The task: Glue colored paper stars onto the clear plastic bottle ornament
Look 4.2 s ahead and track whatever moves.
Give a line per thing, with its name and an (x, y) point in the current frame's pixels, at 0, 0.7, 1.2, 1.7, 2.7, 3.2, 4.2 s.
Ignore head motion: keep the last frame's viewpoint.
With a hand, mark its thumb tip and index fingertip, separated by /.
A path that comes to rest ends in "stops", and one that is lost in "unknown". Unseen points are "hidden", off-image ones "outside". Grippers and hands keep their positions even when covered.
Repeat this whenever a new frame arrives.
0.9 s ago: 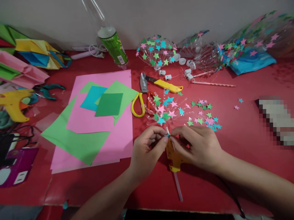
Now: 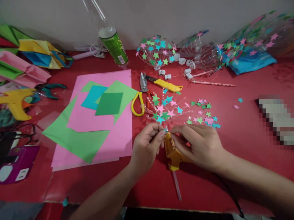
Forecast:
blue paper star: (166, 130) (167, 130) (166, 131) (168, 135) (193, 130) stops
left hand: (164, 131)/(163, 134) (165, 129)/(162, 132) (166, 129)/(163, 133) (165, 136)/(167, 137) (155, 128)/(151, 132) (158, 130)/(153, 133) (159, 133)/(155, 135)
right hand: (174, 135)/(174, 135) (176, 137)/(176, 137) (175, 137)/(173, 133) (174, 137)/(173, 136) (192, 139)/(185, 134) (171, 134)/(167, 128) (168, 135)/(168, 128)

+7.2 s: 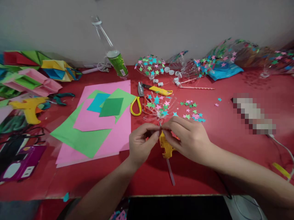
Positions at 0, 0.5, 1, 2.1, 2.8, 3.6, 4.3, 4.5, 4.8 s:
yellow hot glue gun with black cord: (167, 146) (167, 146) (167, 146) (167, 146) (167, 146) (168, 145) (181, 138) (181, 131) (182, 128)
light green paper star: (188, 117) (188, 117) hidden hidden (164, 131) (153, 124) (146, 115) stops
left hand: (159, 131)/(160, 130) (161, 131)/(162, 132) (156, 127)/(154, 126) (157, 130)/(161, 136) (165, 130)/(164, 139) (150, 124)/(151, 126) (145, 118)/(144, 120) (147, 120)/(146, 122) (147, 120)/(147, 123)
right hand: (166, 130)/(163, 129) (168, 131)/(166, 133) (192, 112)/(192, 120) (192, 115)/(190, 119) (170, 134)/(168, 136) (182, 146)/(179, 145) (183, 140)/(180, 139) (172, 141)/(183, 141) (171, 137)/(181, 138)

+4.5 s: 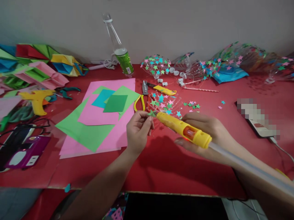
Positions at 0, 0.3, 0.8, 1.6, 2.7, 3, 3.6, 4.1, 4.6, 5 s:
yellow hot glue gun with black cord: (185, 130) (186, 126) (187, 126) (187, 127) (166, 148) stops
light green paper star: (152, 114) (153, 113) (153, 114) (153, 114) (162, 119) (168, 128) (171, 125) (166, 126) (166, 124) (165, 124)
left hand: (151, 117)/(150, 120) (152, 117)/(151, 120) (152, 118)/(150, 121) (152, 117)/(150, 121) (160, 121)/(159, 124) (168, 130)/(166, 133) (162, 127)/(162, 123) (163, 130)/(166, 124) stops
right hand: (176, 138)/(186, 139) (175, 134)/(185, 136) (174, 135)/(188, 138) (175, 135)/(188, 139) (179, 142)/(171, 144) (177, 130)/(174, 132) (177, 127)/(177, 128) (172, 127)/(173, 130) (171, 125)/(172, 129) (170, 124)/(172, 127)

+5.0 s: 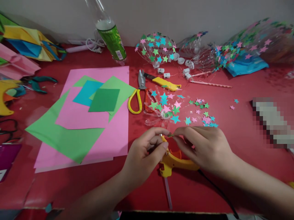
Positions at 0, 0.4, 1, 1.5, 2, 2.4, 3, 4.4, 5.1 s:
left hand: (167, 143)/(169, 137) (167, 142)/(169, 136) (166, 140)/(168, 134) (168, 141)/(169, 135) (158, 136)/(159, 133) (146, 127)/(147, 125) (143, 120)/(151, 114) (155, 139)/(161, 141) (156, 137)/(161, 139)
right hand: (177, 137)/(178, 139) (176, 136)/(178, 138) (177, 135)/(179, 138) (177, 135)/(178, 138) (185, 134)/(185, 134) (193, 147)/(197, 148) (187, 137)/(188, 134) (193, 122)/(194, 123) (191, 127)/(186, 128)

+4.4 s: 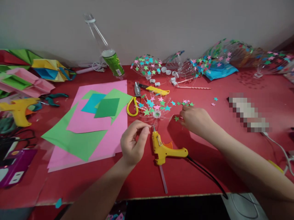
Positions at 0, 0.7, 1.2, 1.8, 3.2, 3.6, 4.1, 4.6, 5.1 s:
yellow hot glue gun with black cord: (163, 151) (163, 151) (163, 151) (163, 151) (170, 130) (172, 128) stops
light green paper star: (177, 119) (173, 120) (174, 133) (152, 129) (141, 116) stops
left hand: (146, 127)/(151, 129) (147, 127)/(151, 128) (155, 134)/(159, 138) (148, 129)/(151, 138) (140, 120)/(142, 127) stops
right hand: (180, 118)/(183, 120) (179, 122)/(176, 124) (179, 127)/(180, 134) (164, 142)/(167, 143) (163, 138)/(172, 140) (162, 137)/(173, 140) (162, 137)/(171, 138) stops

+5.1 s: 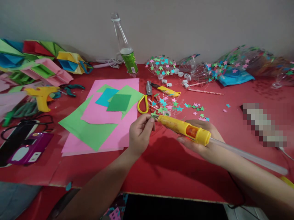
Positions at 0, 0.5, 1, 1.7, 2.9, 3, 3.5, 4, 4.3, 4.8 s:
yellow hot glue gun with black cord: (185, 129) (184, 133) (168, 152) (173, 153) stops
light green paper star: (154, 114) (154, 115) (156, 120) (169, 137) (177, 123) (177, 123) (176, 121) stops
left hand: (153, 118)/(154, 127) (153, 120)/(154, 128) (153, 122)/(156, 128) (169, 138)/(167, 145) (174, 134)/(175, 119) (174, 134)/(176, 120) (174, 135)/(175, 123) (174, 137)/(175, 122) (174, 138)/(174, 123) (174, 134)/(174, 124)
right hand: (176, 137)/(184, 139) (177, 137)/(193, 143) (182, 148)/(175, 148) (177, 144)/(175, 145) (184, 121)/(182, 124) (184, 122)/(182, 125) (182, 121)/(180, 122) (181, 119)/(180, 122) (181, 119)/(179, 121) (180, 120)/(177, 119)

